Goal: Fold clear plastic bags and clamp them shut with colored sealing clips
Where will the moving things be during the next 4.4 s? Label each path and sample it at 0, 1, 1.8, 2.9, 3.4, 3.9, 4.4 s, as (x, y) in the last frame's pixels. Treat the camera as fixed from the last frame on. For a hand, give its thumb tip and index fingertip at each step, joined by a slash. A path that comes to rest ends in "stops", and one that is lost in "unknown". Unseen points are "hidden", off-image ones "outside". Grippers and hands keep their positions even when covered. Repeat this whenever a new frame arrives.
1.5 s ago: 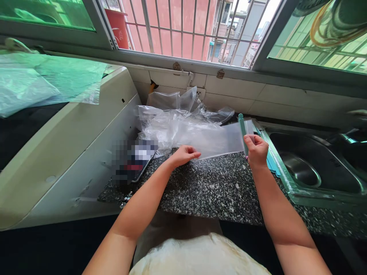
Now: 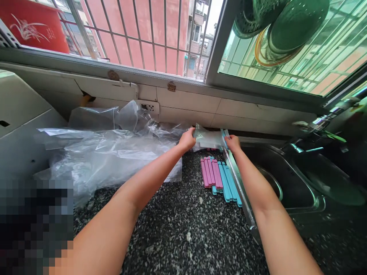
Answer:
folded clear plastic bag with teal clip: (210, 140) (199, 142) stops
clear plastic bag: (173, 132) (173, 132) (176, 123) (140, 219) (137, 227) (138, 233) (122, 238)
left hand: (193, 139)/(195, 128) (182, 139)/(184, 140) (177, 135)/(175, 135) (108, 191)/(117, 188) (106, 199)/(110, 199) (102, 197)/(105, 201) (98, 201)/(100, 204)
right hand: (223, 136)/(225, 139) (212, 133)/(211, 132) (190, 115)/(188, 115) (188, 181)/(190, 179) (182, 184)/(183, 182) (183, 185)/(184, 184) (156, 182)/(156, 178)

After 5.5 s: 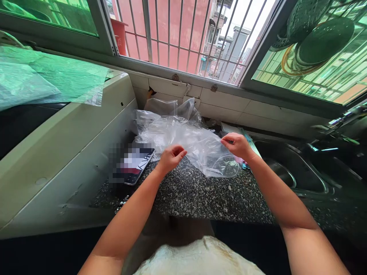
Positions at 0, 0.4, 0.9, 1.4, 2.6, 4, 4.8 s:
clear plastic bag: (210, 154) (213, 152) (213, 153) (211, 150) (208, 150) (204, 164) (202, 175)
right hand: (221, 141)/(220, 145) (227, 139)/(227, 142) (233, 139)/(234, 142) (223, 128)/(224, 128) (217, 126)/(221, 130) (198, 137)/(200, 139) (211, 151)/(213, 155)

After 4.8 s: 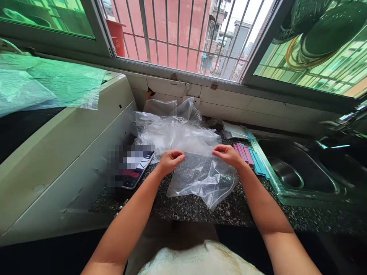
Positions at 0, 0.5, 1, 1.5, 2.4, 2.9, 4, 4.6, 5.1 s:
clear plastic bag: (202, 177) (200, 188) (197, 180) (196, 179) (197, 179) (195, 183) (205, 174) (214, 160) (200, 147)
left hand: (186, 156)/(184, 161) (187, 154)/(184, 161) (181, 149)/(179, 155) (178, 149)/(178, 155) (177, 150)/(175, 157) (177, 151)/(174, 159) (181, 149)/(176, 159) (193, 165)/(190, 169) (183, 149)/(179, 154)
right hand: (211, 152)/(214, 156) (205, 162)/(208, 165) (228, 159)/(223, 155) (224, 161)/(220, 159) (222, 160)/(222, 155) (223, 164)/(225, 163) (225, 153)/(226, 149) (232, 144)/(235, 142) (221, 156)/(219, 157)

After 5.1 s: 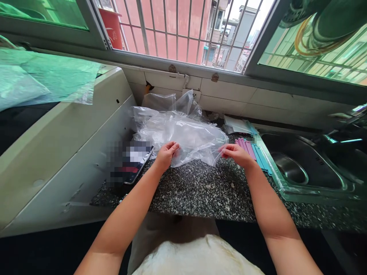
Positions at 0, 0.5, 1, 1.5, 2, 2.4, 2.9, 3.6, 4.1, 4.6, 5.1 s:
clear plastic bag: (199, 142) (198, 133) (200, 131) (203, 132) (199, 132) (202, 134) (215, 144) (202, 162) (203, 170) (206, 172) (214, 175)
left hand: (181, 144)/(178, 149) (177, 141)/(177, 145) (185, 145)/(182, 155) (184, 145)/(179, 153) (181, 143)/(175, 151) (175, 139)/(173, 147) (179, 150)/(172, 135) (178, 140)/(178, 150) (176, 140)/(176, 148) (179, 144)/(179, 150) (187, 151)/(184, 157)
right hand: (221, 151)/(219, 152) (216, 156)/(216, 155) (220, 145)/(220, 147) (225, 142)/(227, 145) (223, 146)/(225, 144) (232, 143)/(233, 143) (270, 148)/(270, 149) (231, 140)/(232, 141) (225, 143)/(226, 145) (226, 144)/(228, 147) (229, 143)/(230, 144)

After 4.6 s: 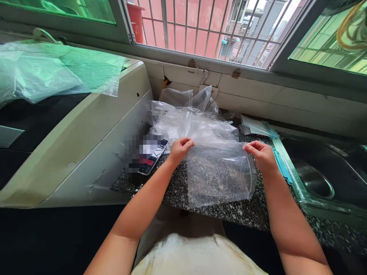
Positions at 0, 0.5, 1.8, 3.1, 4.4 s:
clear plastic bag: (220, 173) (228, 176) (222, 188) (214, 194) (206, 184)
left hand: (194, 141)/(193, 147) (202, 149)/(197, 154) (204, 162)/(199, 164) (209, 167)/(200, 170) (202, 152)/(197, 156)
right hand: (244, 146)/(245, 149) (247, 144)/(248, 146) (236, 148)/(238, 151) (226, 152)/(228, 154) (215, 151)/(217, 153)

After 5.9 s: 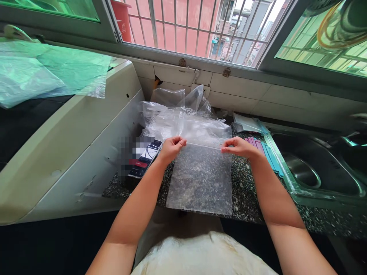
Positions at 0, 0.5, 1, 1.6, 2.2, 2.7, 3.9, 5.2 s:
clear plastic bag: (201, 178) (205, 176) (207, 176) (206, 184) (206, 188) (208, 187) (209, 187) (207, 185)
left hand: (187, 141)/(184, 146) (186, 140)/(184, 145) (188, 142)/(186, 147) (195, 149)/(193, 154) (197, 150)/(192, 156) (199, 150)/(193, 156) (202, 154)/(196, 156) (199, 152)/(194, 155)
right hand: (220, 150)/(224, 153) (227, 149)/(227, 150) (229, 147)/(229, 149) (207, 149)/(205, 147) (203, 154)/(204, 157) stops

